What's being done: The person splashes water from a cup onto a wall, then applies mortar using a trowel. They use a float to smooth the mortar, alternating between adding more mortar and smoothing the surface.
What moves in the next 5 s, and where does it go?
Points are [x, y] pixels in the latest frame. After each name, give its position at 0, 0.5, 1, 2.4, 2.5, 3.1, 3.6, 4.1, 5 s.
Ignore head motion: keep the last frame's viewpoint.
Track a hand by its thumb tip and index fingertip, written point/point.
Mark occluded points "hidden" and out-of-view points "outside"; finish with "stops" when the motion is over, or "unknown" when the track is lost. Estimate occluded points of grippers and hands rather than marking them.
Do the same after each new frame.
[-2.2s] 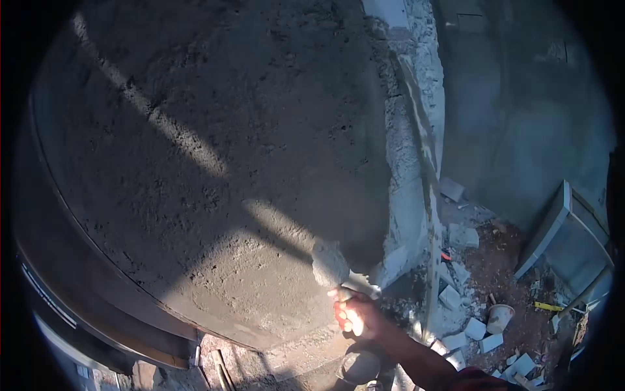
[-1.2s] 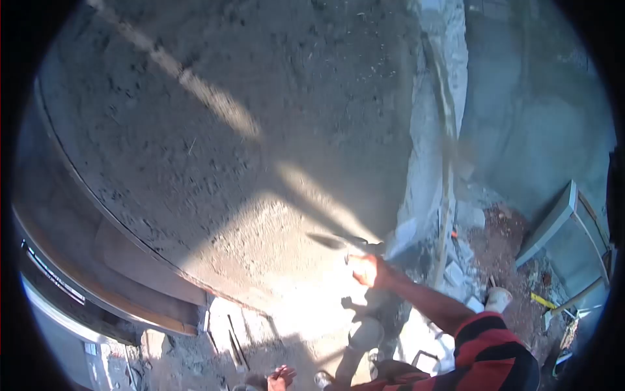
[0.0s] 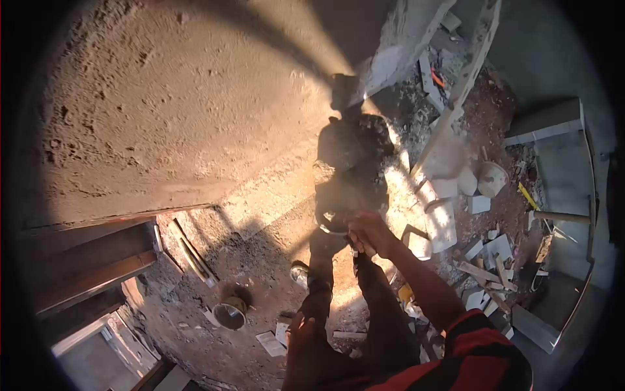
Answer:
steel trowel with wooden handle: [342, 213] hidden hidden [325, 232] [321, 234] [251, 183] [92, 41] [344, 215] hidden
left hand: [315, 324]/[306, 319] [197, 293]/[197, 282] unknown

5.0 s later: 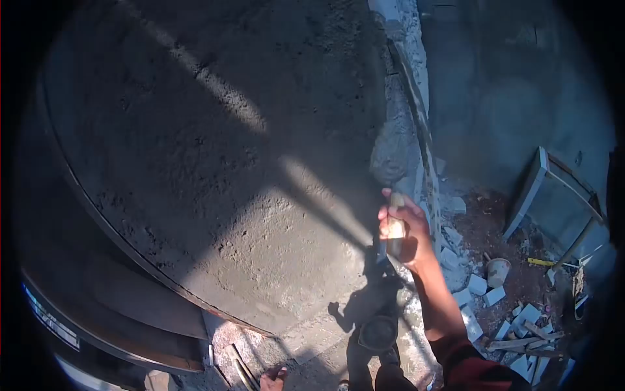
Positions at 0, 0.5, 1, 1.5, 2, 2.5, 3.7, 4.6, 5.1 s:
steel trowel with wooden handle: [389, 176] [356, 272] [337, 316] [377, 333] [367, 325] [388, 28] [382, 334] [365, 321] outside

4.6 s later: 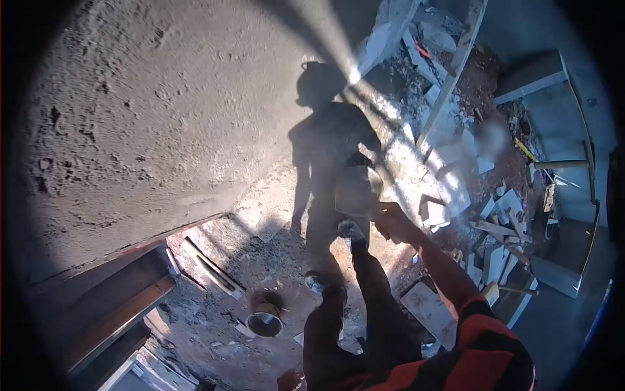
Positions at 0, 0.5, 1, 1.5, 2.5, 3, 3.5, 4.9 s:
steel trowel with wooden handle: [358, 198] hidden hidden [366, 238] [358, 207] hidden hidden [354, 202]
left hand: [297, 367]/[298, 365] [203, 343]/[203, 333] [217, 357]/[217, 346] outside [307, 365]/[304, 363] [223, 354]/[220, 334] [225, 352]/[224, 330] [337, 356]/[321, 355]

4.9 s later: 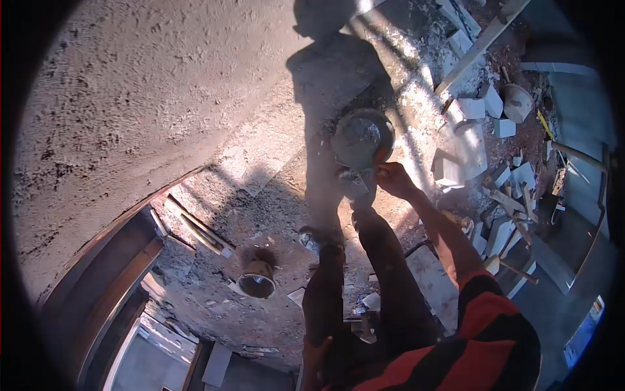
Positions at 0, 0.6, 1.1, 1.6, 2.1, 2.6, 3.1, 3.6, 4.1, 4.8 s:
steel trowel with wooden handle: [361, 158] hidden hidden [188, 332] [354, 305] [410, 282] [306, 287] [285, 279] [236, 302] [317, 384]
long wooden float: [199, 227] [199, 227] [199, 227] [199, 227] [199, 227] [199, 227] [199, 227] [198, 236] [200, 317] outside
left hand: [331, 341]/[314, 336] [161, 351]/[152, 332] unknown

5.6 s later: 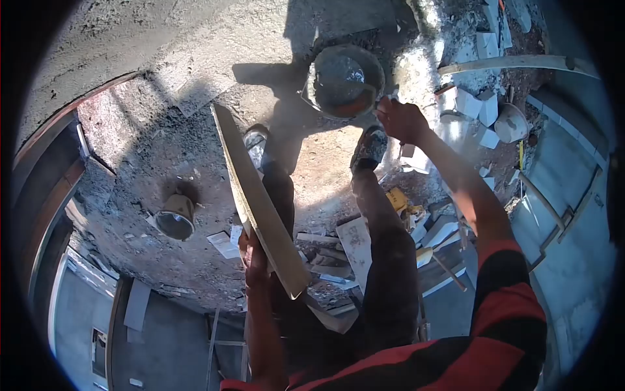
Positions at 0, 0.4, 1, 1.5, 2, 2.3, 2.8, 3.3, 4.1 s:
steel trowel with wooden handle: [376, 101] [395, 79] [345, 89] [346, 90] [357, 107] [520, 263] hidden hidden [390, 126]
long wooden float: [258, 203] [285, 171] [302, 116] [316, 112] [301, 155] [196, 343] hidden outside [220, 341]
left hand: [253, 226]/[264, 222] [283, 189]/[286, 189] [293, 134]/[292, 135] [306, 144]/[304, 141] [281, 181]/[283, 180] [189, 328]/[190, 288] unknown
right hand: [386, 121]/[393, 113] [393, 96]/[399, 95] [366, 104]/[368, 96] [357, 106]/[360, 106] [375, 128]/[377, 131] [482, 317]/[469, 313] unknown

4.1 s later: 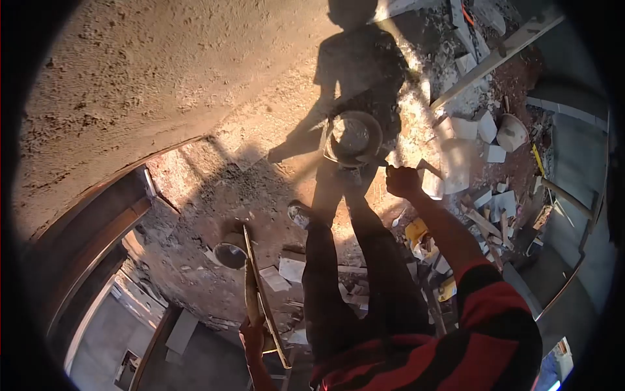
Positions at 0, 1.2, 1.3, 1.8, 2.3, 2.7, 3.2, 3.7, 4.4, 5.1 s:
steel trowel with wooden handle: [376, 161] hidden hidden hidden hidden [495, 253] hidden hidden hidden hidden
left hand: [263, 317]/[261, 320] [225, 302]/[211, 296] [220, 304]/[206, 297] [175, 329]/[166, 314] unknown

